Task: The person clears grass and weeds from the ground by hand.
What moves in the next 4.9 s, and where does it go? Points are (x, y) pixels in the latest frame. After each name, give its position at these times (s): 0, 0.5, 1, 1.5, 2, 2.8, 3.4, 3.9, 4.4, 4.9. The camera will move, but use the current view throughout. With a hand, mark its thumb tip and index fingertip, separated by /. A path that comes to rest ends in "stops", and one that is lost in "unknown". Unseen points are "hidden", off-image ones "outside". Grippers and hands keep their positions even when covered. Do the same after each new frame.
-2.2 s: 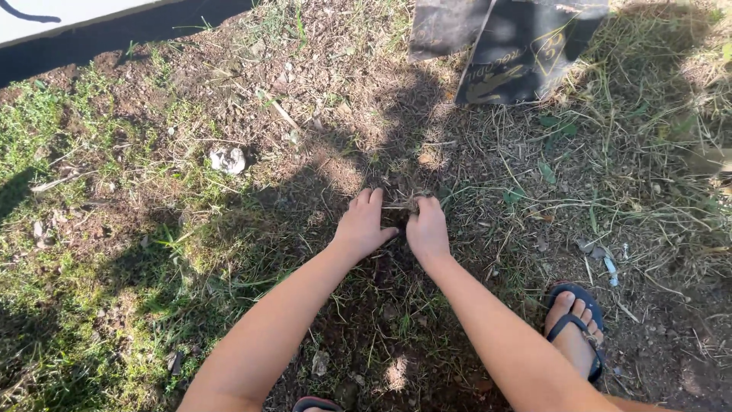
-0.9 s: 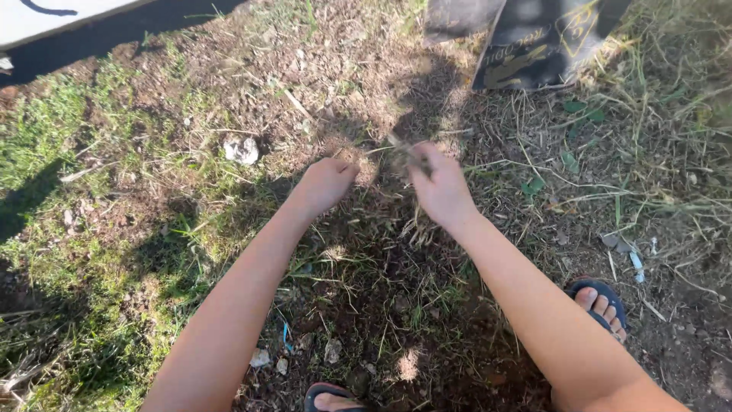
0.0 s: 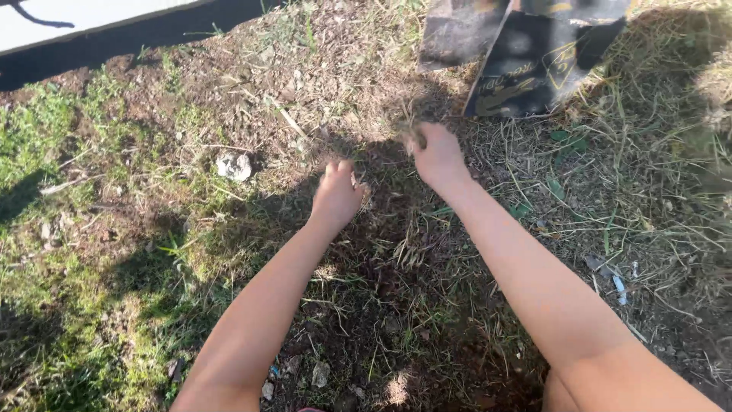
left hand: (363, 188)/(347, 168) (458, 184)/(452, 154) (499, 151)/(487, 149) (525, 173)/(510, 167) (550, 179)/(554, 150) (508, 178)/(471, 152) (494, 213)/(489, 201) (508, 174)/(488, 152) (622, 143)/(619, 116) (622, 142)/(620, 122)
right hand: (415, 145)/(415, 129) (477, 158)/(479, 145) (587, 178)/(580, 162) (580, 137)/(584, 109) (596, 146)/(598, 149) (542, 138)/(552, 139) (500, 147)/(498, 126) (511, 211)/(508, 184) (660, 124)/(691, 107) (674, 150)/(671, 154)

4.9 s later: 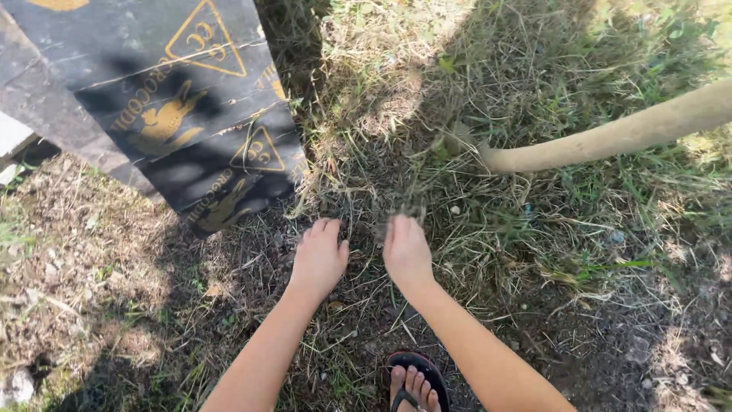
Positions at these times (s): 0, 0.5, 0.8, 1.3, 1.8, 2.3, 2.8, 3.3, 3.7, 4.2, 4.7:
left hand: (345, 248)/(338, 226) (441, 231)/(434, 195) (442, 240)/(437, 221) (448, 237)/(439, 236) (415, 227)/(403, 218) (413, 239)/(410, 218) (360, 285)/(351, 279) (332, 328)/(323, 317) (307, 399)/(283, 367) outside outside
right hand: (395, 229)/(398, 229) (486, 212)/(518, 185) (509, 228)/(509, 230) (496, 261)/(506, 257) (484, 224)/(511, 215) (428, 223)/(435, 227) (387, 262)/(387, 239) (375, 308)/(374, 276) (368, 392)/(359, 362) outside/(314, 408) outside/(265, 392)

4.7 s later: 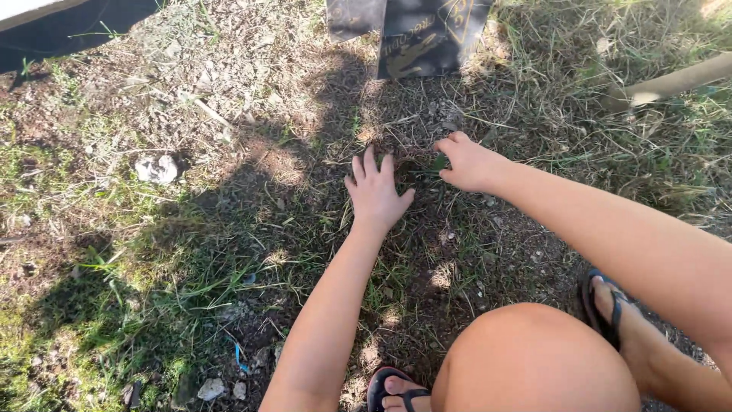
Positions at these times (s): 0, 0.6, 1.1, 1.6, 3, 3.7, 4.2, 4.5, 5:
left hand: (410, 192)/(387, 156) (360, 227)/(356, 213) (325, 217)/(287, 189) (362, 205)/(359, 193) (448, 148)/(453, 157) (455, 145)/(451, 164) (425, 146)/(419, 163) (449, 155)/(440, 171) (416, 166)/(395, 177)
right hand: (444, 175)/(437, 150) (421, 202)/(418, 177) (377, 213)/(367, 178) (433, 179)/(441, 178) (441, 172)/(443, 165) (509, 123)/(494, 127) (420, 115)/(411, 124) (440, 115)/(432, 121) (444, 158)/(445, 159)

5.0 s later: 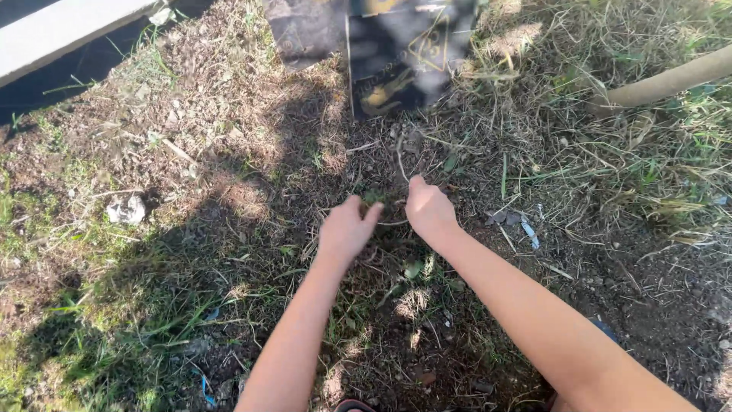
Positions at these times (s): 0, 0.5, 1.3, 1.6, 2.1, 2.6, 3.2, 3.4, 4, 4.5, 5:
bunch of dry grass and weeds: hidden (346, 243) (205, 272) (136, 316) (162, 315) (158, 314) outside outside outside outside outside
left hand: (380, 206)/(362, 216) (338, 246)/(333, 234) (130, 355)/(126, 340) (56, 393)/(63, 394) (19, 385)/(54, 395) (41, 404)/(101, 349) outside outside unknown
right hand: (414, 193)/(418, 193) (360, 316)/(336, 261) (150, 302)/(164, 258) (74, 348)/(77, 282) (101, 312)/(145, 285) (107, 339)/(138, 329) outside outside unknown

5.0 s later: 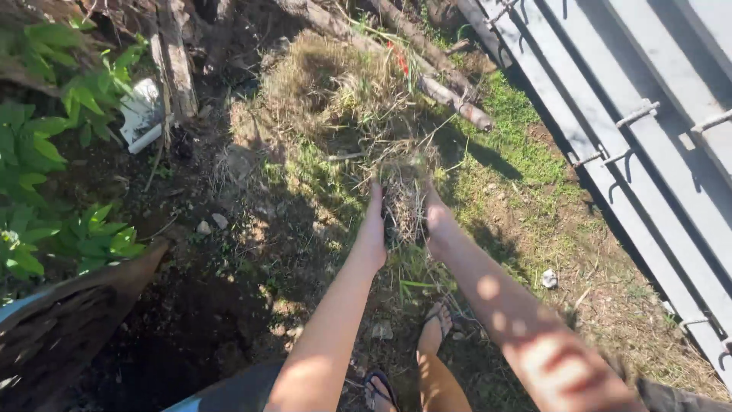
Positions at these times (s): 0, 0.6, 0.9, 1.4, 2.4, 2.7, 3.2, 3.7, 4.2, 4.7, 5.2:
bunch of dry grass and weeds: (404, 204) (393, 141) (384, 109) (374, 83) (374, 83) (374, 83) (374, 83) hidden hidden hidden hidden
left hand: (374, 183)/(381, 186) (364, 92)/(364, 116) (345, 76)/(343, 82) (357, 115)/(362, 117) (451, 188)/(465, 191) (480, 220)/(490, 222) (587, 294)/(593, 297) (611, 337)/(613, 342) (555, 336)/(550, 335) (546, 348)/(542, 344) (528, 323)/(526, 320)
right hand: (425, 165)/(409, 179) (412, 118)/(416, 134) (410, 60)/(410, 75) (455, 130)/(447, 138) (550, 229)/(526, 229) (570, 255)/(542, 251) (650, 346)/(620, 336) (633, 389)/(615, 379) (548, 364)/(570, 359) (545, 378)/(542, 380) (544, 366)/(560, 358)

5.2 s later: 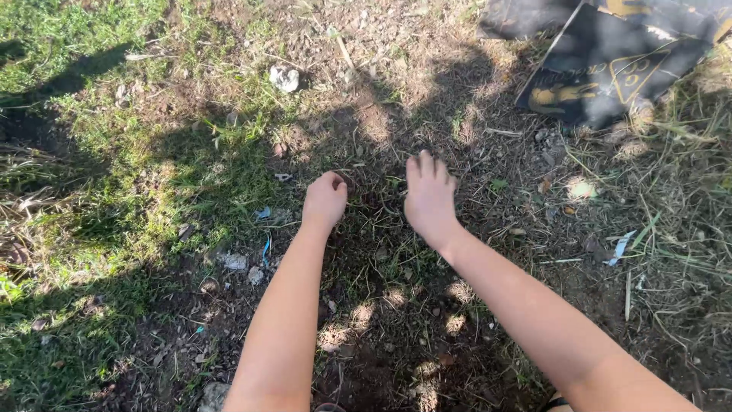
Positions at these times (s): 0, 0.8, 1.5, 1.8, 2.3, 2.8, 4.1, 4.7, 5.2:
left hand: (342, 184)/(339, 183) (362, 181)/(355, 162) (513, 205)/(514, 192) (554, 192)/(552, 183) (500, 189)/(494, 180) (436, 184)/(434, 176) (321, 280)/(325, 269) (317, 276)/(293, 274) (301, 274)/(292, 279)
right hand: (418, 194)/(413, 162) (422, 210)/(423, 207) (551, 222)/(542, 211) (577, 215)/(561, 207) (533, 202)/(534, 197) (493, 226)/(490, 211) (364, 261)/(338, 228) (344, 216)/(355, 221) (331, 253)/(339, 250)

